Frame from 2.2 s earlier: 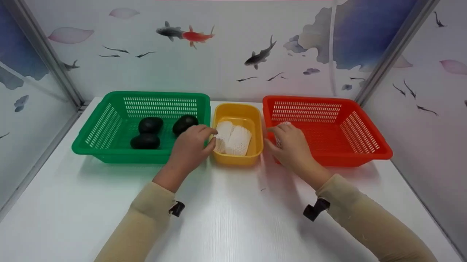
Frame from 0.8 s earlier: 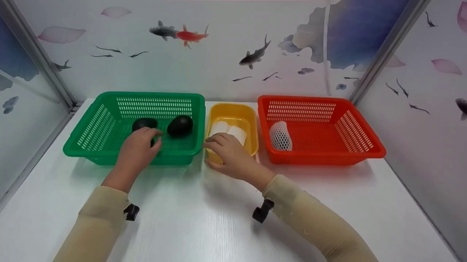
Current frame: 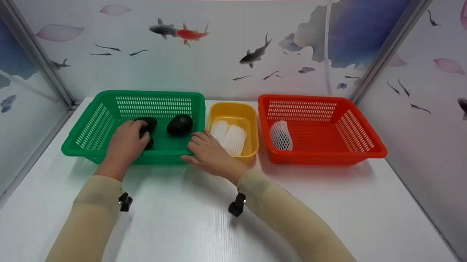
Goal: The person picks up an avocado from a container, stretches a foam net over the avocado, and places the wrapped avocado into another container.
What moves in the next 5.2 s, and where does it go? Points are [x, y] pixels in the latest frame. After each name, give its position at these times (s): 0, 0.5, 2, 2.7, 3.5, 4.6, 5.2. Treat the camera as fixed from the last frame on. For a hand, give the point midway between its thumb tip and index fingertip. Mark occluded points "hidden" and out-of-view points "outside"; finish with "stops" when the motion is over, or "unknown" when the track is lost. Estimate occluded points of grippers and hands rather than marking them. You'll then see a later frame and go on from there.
dark avocado: [146, 144] [143, 144] [145, 140] [147, 133] [159, 128] [199, 137] [211, 145]
left hand: [151, 130] [147, 132] [155, 143] [156, 133] [171, 129] [205, 143] [209, 142]
right hand: [191, 156] [190, 155] [190, 156] [190, 156] [192, 138] [203, 138] [217, 151]

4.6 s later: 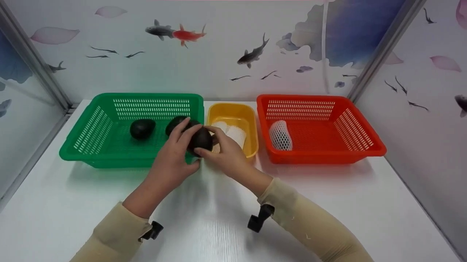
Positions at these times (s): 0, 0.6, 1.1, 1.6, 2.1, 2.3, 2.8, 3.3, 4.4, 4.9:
dark avocado: [200, 140] [213, 148] [219, 166] [225, 181] [232, 194] [232, 196] [233, 196] [235, 194] [234, 194] [231, 195]
left hand: [205, 145] [209, 144] [220, 160] [225, 175] [233, 189] [233, 190] [234, 189] stops
right hand: [203, 139] [218, 152] [224, 168] [232, 182] [239, 192] stops

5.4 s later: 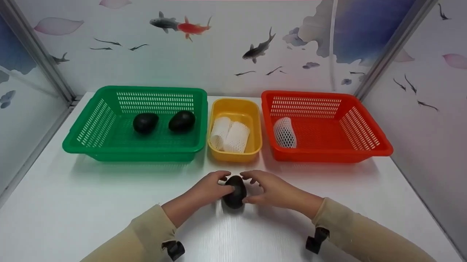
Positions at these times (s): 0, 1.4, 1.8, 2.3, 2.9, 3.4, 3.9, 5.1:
white foam net sleeve: [236, 137] [236, 137] [238, 135] [236, 137] [236, 135] [236, 141] [236, 143] [236, 151]
left hand: [236, 180] [229, 159] [232, 157] [235, 147] [236, 143] [233, 147] [234, 150] [230, 168]
right hand: [245, 187] [235, 156] [241, 144] [243, 141] [238, 147] [241, 152] [242, 154] [245, 184]

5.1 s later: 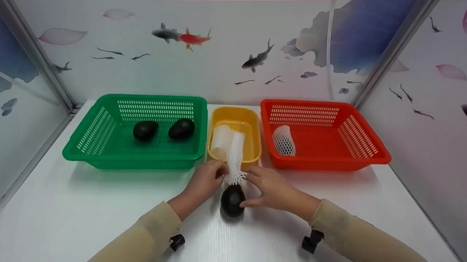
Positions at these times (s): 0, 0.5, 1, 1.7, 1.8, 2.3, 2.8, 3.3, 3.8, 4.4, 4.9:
white foam net sleeve: [235, 159] [234, 162] [235, 170] [235, 178] [235, 178] [236, 183] [239, 184] [236, 182] [229, 182] stops
left hand: [229, 176] [228, 181] [225, 190] [222, 200] [221, 201] [220, 204] [228, 197] [230, 194] [224, 192] [225, 191] [231, 190]
right hand: [245, 192] [245, 197] [247, 204] [249, 212] [249, 213] [252, 216] [248, 214] [247, 210] [246, 203] [240, 205] [242, 207]

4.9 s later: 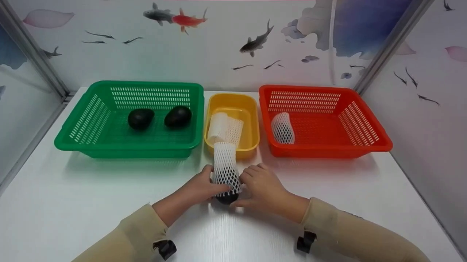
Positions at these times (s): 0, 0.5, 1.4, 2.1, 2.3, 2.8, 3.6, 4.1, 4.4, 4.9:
dark avocado: [227, 187] [229, 185] [227, 182] [231, 180] [231, 181] [230, 181] [226, 182] [225, 180] [228, 171] [233, 157]
white foam net sleeve: [226, 170] [229, 169] [228, 166] [231, 171] [232, 172] [232, 173] [227, 174] [225, 174] [228, 166] [232, 153]
left hand: [229, 179] [229, 175] [229, 184] [231, 186] [230, 187] [228, 188] [224, 175] [226, 175] [233, 170] [237, 155]
right hand: [240, 195] [240, 193] [234, 188] [240, 189] [239, 189] [240, 191] [244, 183] [240, 182] [241, 175] [244, 163]

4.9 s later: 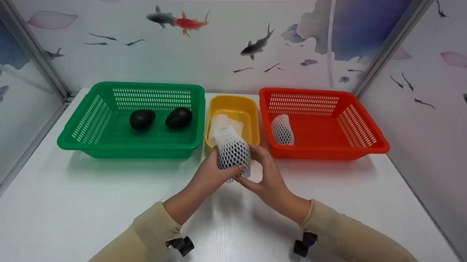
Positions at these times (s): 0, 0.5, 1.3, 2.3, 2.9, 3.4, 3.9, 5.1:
dark avocado: [233, 158] [235, 149] [246, 140] [267, 137] [292, 134] [313, 126] [313, 120] [303, 132]
white foam net sleeve: [233, 154] [234, 146] [246, 135] [267, 133] [292, 131] [313, 124] [313, 117] [302, 130]
left hand: [238, 155] [237, 147] [248, 139] [258, 135] [281, 143] [294, 148] stops
right hand: [244, 163] [247, 163] [264, 153] [289, 134] [296, 130] [321, 122] [322, 113] [304, 129]

